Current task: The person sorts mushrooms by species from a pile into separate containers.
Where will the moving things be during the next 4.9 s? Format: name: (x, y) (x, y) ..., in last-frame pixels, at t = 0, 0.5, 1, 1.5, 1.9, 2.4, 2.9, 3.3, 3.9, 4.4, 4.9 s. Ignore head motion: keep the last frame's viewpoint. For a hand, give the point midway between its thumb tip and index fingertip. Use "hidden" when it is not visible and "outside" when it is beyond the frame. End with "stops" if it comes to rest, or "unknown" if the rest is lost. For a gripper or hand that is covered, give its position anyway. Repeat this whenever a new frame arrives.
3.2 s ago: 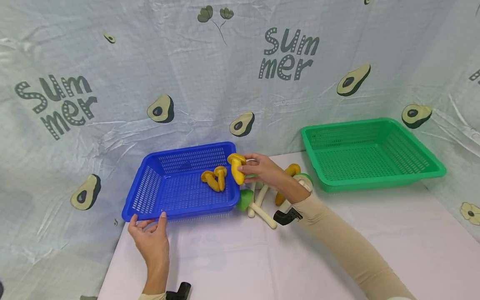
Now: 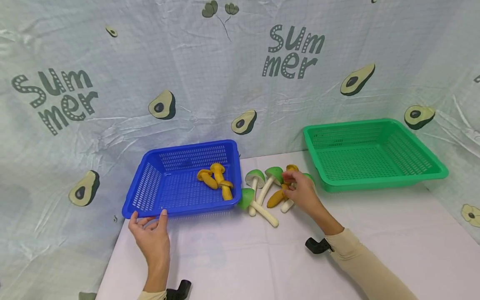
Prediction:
yellow toy mushroom: (278, 197) (279, 205) (279, 206) (277, 202) (276, 199) (275, 195) (270, 189) (265, 184) (251, 179) (240, 172) (226, 170)
right hand: (279, 183) (277, 187) (272, 198) (270, 195) (270, 190) (269, 186) (266, 180) (261, 175) (247, 170) (237, 163) (230, 156)

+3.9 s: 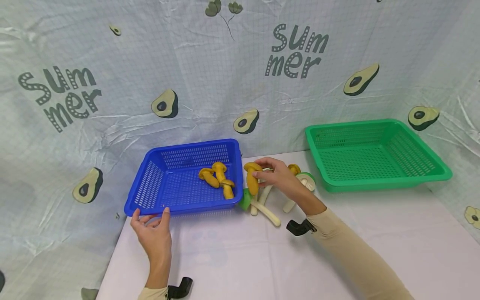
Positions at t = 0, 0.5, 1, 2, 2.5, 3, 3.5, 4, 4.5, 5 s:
yellow toy mushroom: (253, 178) (241, 171) (228, 170) (229, 162) stops
yellow toy mushroom: (294, 169) (294, 169) (294, 169) (294, 169) (294, 169) (294, 169) (287, 181) (286, 182) (287, 182) (286, 175)
green-capped toy mushroom with white stem: (302, 186) (302, 186) (302, 186) (302, 186) (302, 186) (302, 186) (302, 186) (302, 186) (299, 195) (298, 190)
right hand: (249, 170) (239, 162) (232, 155) (267, 157) (280, 155) (285, 154) (286, 160) (280, 161) (282, 163) (285, 167)

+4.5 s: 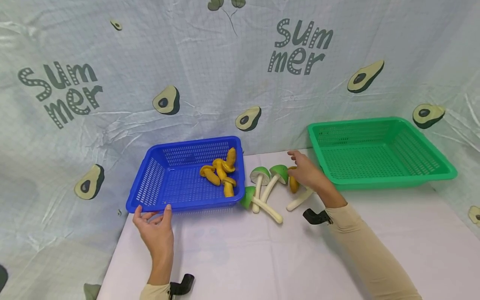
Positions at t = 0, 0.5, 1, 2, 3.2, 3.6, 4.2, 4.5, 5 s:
yellow toy mushroom: (293, 182) (292, 173) (291, 180) (286, 187) (286, 187) (285, 185) (277, 179) (272, 178) (262, 176)
green-capped toy mushroom with white stem: (304, 194) (302, 189) (301, 190) (299, 194) (287, 197) (287, 198) (299, 185) stops
right hand: (284, 161) (287, 165) (287, 176) (285, 175) (277, 174) (276, 173) (267, 170) (263, 167) (253, 165)

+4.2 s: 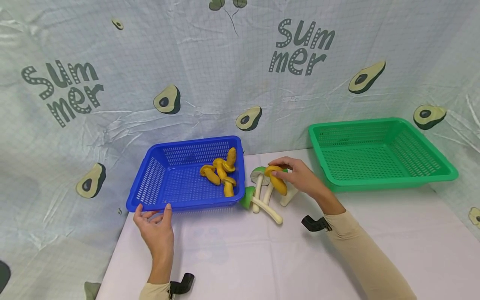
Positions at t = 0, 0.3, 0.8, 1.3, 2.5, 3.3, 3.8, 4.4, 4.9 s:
yellow toy mushroom: (277, 179) (272, 178) (262, 176) (253, 174) (234, 172) (229, 176) (220, 186) (199, 197) (199, 197)
right hand: (267, 170) (263, 167) (253, 165) (244, 163) (229, 161) (226, 163) (225, 168) (227, 172) (237, 173)

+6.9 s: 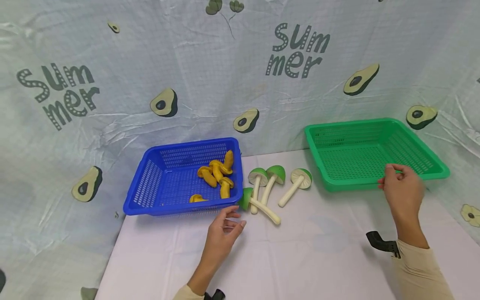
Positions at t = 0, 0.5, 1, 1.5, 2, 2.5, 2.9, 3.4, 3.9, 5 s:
green-capped toy mushroom with white stem: (258, 204) (258, 204) (258, 204) (259, 207) (255, 208) (258, 208) (265, 200) (278, 191) (289, 186) (310, 163)
left hand: (239, 214) (246, 213) (256, 209) (263, 210) (262, 212) (266, 214) (264, 205) (274, 198) (287, 192) (307, 167)
right hand: (385, 164) (413, 171) (420, 174) stops

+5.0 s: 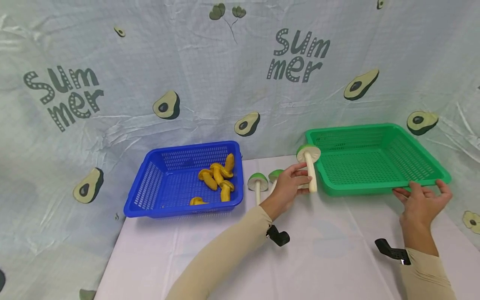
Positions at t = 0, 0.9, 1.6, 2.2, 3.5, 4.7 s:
green-capped toy mushroom with white stem: (311, 166) (319, 156) (327, 156) (364, 177) stops
left hand: (307, 170) (316, 159) (321, 161) (296, 171) (264, 188) (258, 193)

